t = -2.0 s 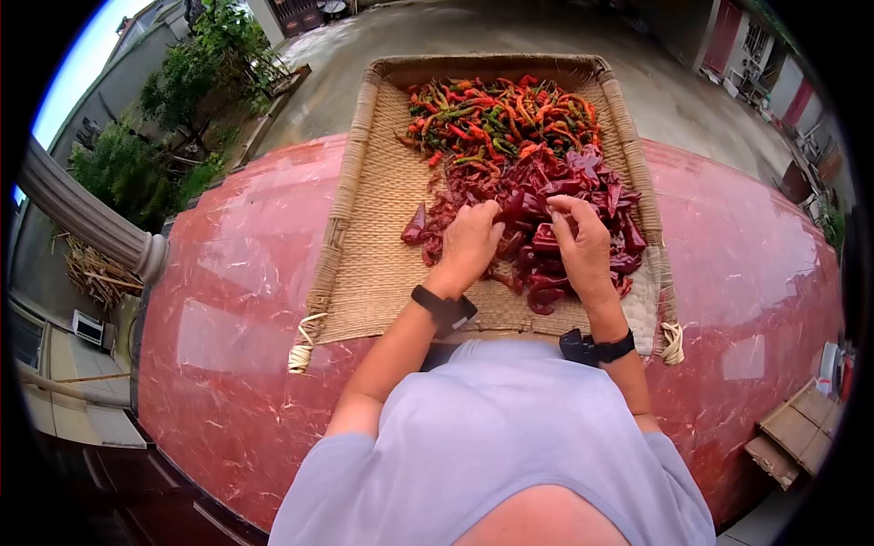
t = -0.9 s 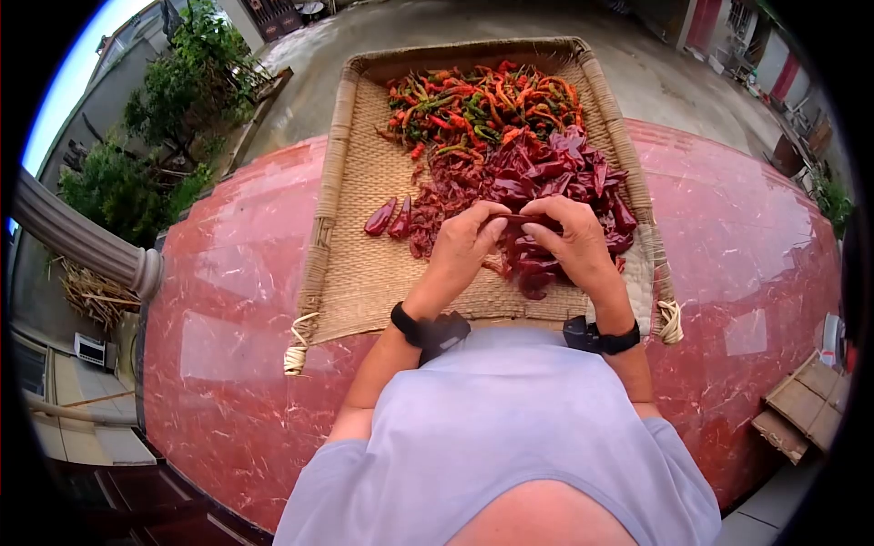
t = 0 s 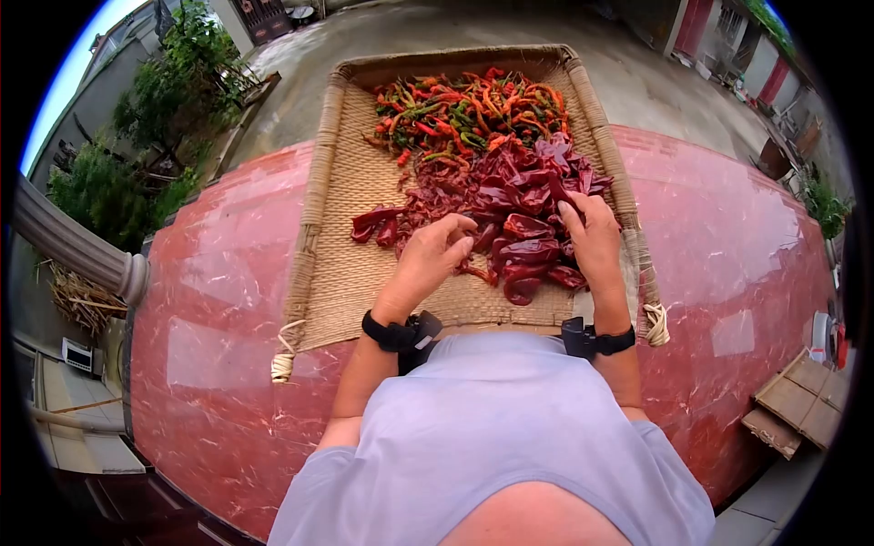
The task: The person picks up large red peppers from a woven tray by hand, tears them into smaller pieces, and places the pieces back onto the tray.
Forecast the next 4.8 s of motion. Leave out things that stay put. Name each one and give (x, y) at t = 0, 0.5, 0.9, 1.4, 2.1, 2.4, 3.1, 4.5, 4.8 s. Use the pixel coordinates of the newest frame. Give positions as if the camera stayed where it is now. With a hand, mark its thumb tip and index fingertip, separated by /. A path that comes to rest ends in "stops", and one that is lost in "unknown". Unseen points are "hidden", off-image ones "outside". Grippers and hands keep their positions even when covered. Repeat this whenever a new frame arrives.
pointed dark red pepper: (564, 199) (488, 219) (380, 195) (397, 214) (397, 214) (397, 214) hidden hidden hidden
short glossy red pepper: (527, 227) (527, 227) (527, 227) (513, 218) (368, 193) (384, 183) hidden hidden hidden
wrinkled dark red pepper: hidden hidden hidden hidden (521, 251) (532, 242) (385, 178) hidden hidden
left hand: (471, 240)/(472, 225) (484, 236)/(493, 218) (378, 206)/(357, 195) (495, 240)/(486, 212) (386, 207)/(360, 189) (462, 234)/(462, 214) (387, 196)/(396, 213) (406, 221)/(375, 190) (487, 244)/(482, 212)
right hand: (564, 207)/(567, 197) (500, 229)/(499, 222) (548, 226)/(550, 215) (535, 226)/(537, 214) (535, 260)/(528, 238) (550, 250)/(551, 236) (552, 264)/(543, 251) (546, 250)/(548, 242) (534, 235)/(537, 228)

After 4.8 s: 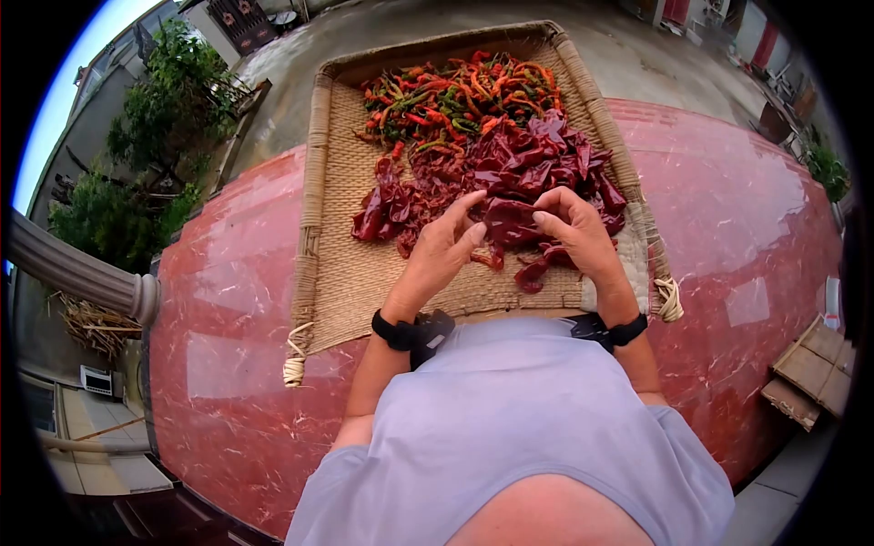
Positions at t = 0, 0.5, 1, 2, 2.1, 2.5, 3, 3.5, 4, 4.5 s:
broad dark red pepper: (511, 221) (432, 191) (375, 221) (375, 221) (375, 221) hidden hidden hidden hidden hidden
curled dark red pepper: (530, 276) (530, 276) (530, 276) (517, 240) (509, 235) (392, 196) hidden hidden hidden hidden
left hand: (485, 231)/(478, 198) (421, 205)/(413, 207) (470, 235)/(466, 213) (487, 239)/(483, 217) (501, 247)/(503, 231) (382, 195)/(366, 188) (472, 237)/(471, 218) (440, 211)/(441, 211) (449, 218)/(450, 202) (439, 204)/(445, 200)
right hand: (533, 217)/(536, 209) (535, 225)/(536, 213) (538, 242)/(541, 231) (523, 247)/(523, 234) (514, 247)/(512, 238) (497, 255)/(493, 234) (504, 243)/(503, 231) (526, 209)/(525, 201) (543, 185)/(540, 169) (515, 205)/(511, 184)

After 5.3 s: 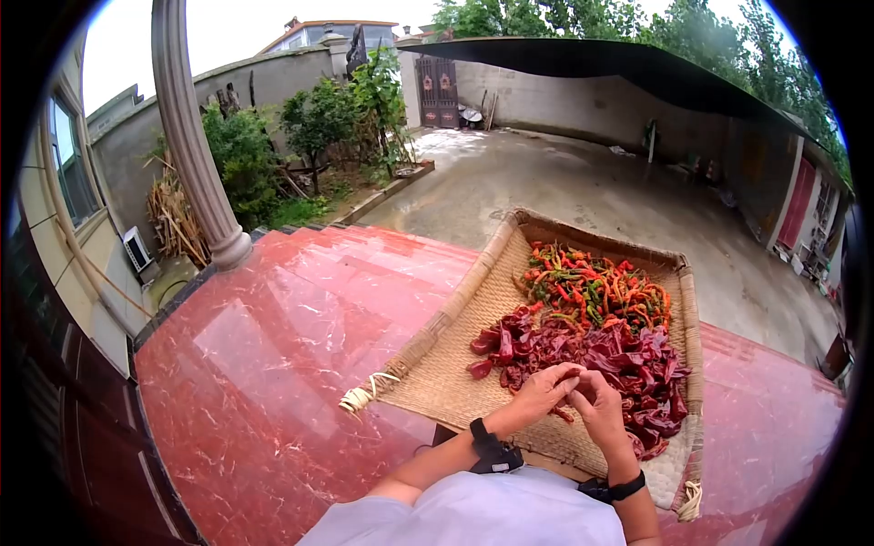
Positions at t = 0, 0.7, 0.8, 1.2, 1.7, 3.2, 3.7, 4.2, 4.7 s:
large dark red pepper: hidden hidden hidden (607, 359) (598, 369) (527, 345) stops
large dark red pepper: hidden hidden hidden hidden hidden hidden (589, 375) (595, 373) (560, 332)
left hand: (577, 379)/(585, 370) (520, 338)/(514, 309) (555, 354)/(552, 329) (598, 363)/(596, 354) (592, 359)/(589, 358) (569, 354)/(569, 346) (584, 385)/(585, 370) (592, 383)/(590, 370) (558, 333)/(553, 330)
right hand: (569, 392)/(574, 377) (603, 384)/(612, 362) (604, 383)/(612, 365) (614, 371)/(619, 360) (609, 370)/(613, 367) (642, 368)/(644, 360) (640, 369)/(641, 361) (634, 370)/(637, 361) (631, 369)/(632, 362)

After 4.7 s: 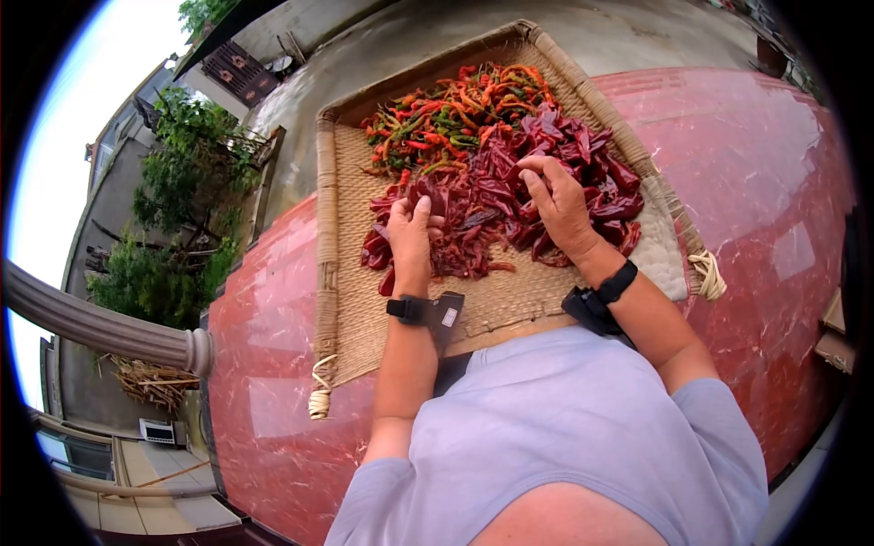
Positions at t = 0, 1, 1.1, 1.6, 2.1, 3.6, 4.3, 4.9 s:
flat tapered red pepper: hidden hidden (482, 188) (483, 205) (372, 211) hidden hidden hidden
long glossy red pepper: hidden hidden hidden hidden hidden (506, 186) (392, 198) hidden
left hand: (423, 196)/(420, 196) (490, 198)/(480, 185) (493, 198)/(475, 193) (503, 215)/(499, 201) (385, 203)/(370, 203) (488, 213)/(480, 188) (380, 211)/(392, 208) (429, 204)/(429, 192)
right hand: (526, 175)/(523, 166) (532, 174)/(528, 162) (527, 176)/(525, 164) (520, 183)/(521, 173) (533, 170)/(532, 162) (518, 186)/(517, 159) (534, 176)/(529, 161) (515, 200)/(513, 197)

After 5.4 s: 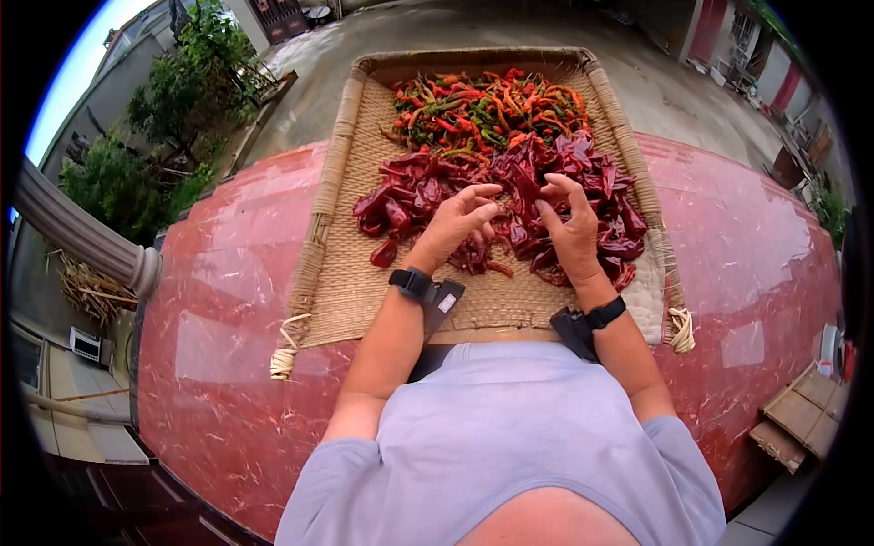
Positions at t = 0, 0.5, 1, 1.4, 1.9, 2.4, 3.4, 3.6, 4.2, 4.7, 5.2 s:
long flat red pepper: hidden hidden hidden (501, 196) (451, 164) hidden hidden hidden hidden hidden hidden
dark red pepper piece: hidden hidden hidden hidden hidden (498, 230) (470, 180) hidden hidden hidden hidden
thin dark red pepper: hidden hidden hidden hidden hidden hidden hidden hidden hidden (506, 212) (427, 163)
left hand: (494, 205)/(498, 192) (475, 192)/(479, 188) (431, 172)/(420, 156) (488, 194)/(489, 180) (427, 172)/(430, 172) (495, 242)/(505, 215) (454, 182)/(458, 176) (419, 169)/(401, 158) (491, 203)/(491, 185) (501, 213)/(505, 211) (411, 171)/(416, 170)
right hand: (538, 203)/(542, 186) (553, 192)/(552, 186) (528, 207)/(533, 198) (522, 217)/(522, 204) (557, 193)/(554, 178) (545, 199)/(541, 189) (542, 203)/(540, 192) (538, 211)/(535, 198) (531, 235)/(521, 216) (517, 224)/(516, 207) (512, 232)/(516, 223)

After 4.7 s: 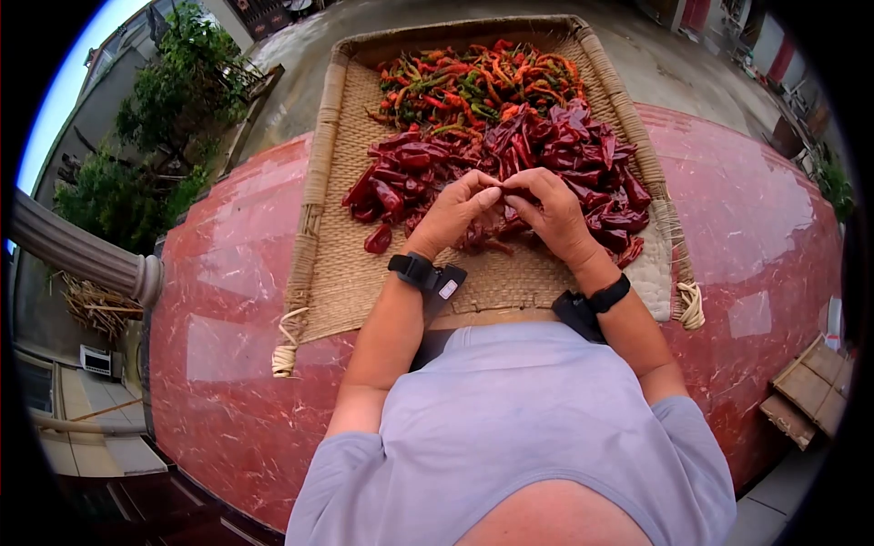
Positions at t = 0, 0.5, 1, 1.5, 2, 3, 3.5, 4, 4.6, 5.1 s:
thin dark red pepper: (501, 188) (414, 142) hidden hidden hidden hidden hidden hidden hidden hidden
narrow red pepper: hidden hidden hidden (501, 202) (510, 196) (366, 147) hidden hidden hidden hidden
left hand: (497, 190)/(500, 187) (398, 152)/(403, 150) (432, 156)/(431, 144) (501, 198)/(511, 206) (500, 203)/(502, 214) (482, 202)/(480, 186) (395, 147)/(361, 137) (421, 152)/(401, 129) (490, 185)/(491, 183) (406, 153)/(380, 141)
right hand: (514, 200)/(512, 182) (510, 209)/(513, 199) (507, 222)/(515, 213) (512, 202)/(517, 197) (523, 183)/(529, 185) (538, 176)/(536, 162) (518, 222)/(514, 205) (536, 176)/(537, 150) (538, 168)/(542, 162) (582, 179)/(575, 163)

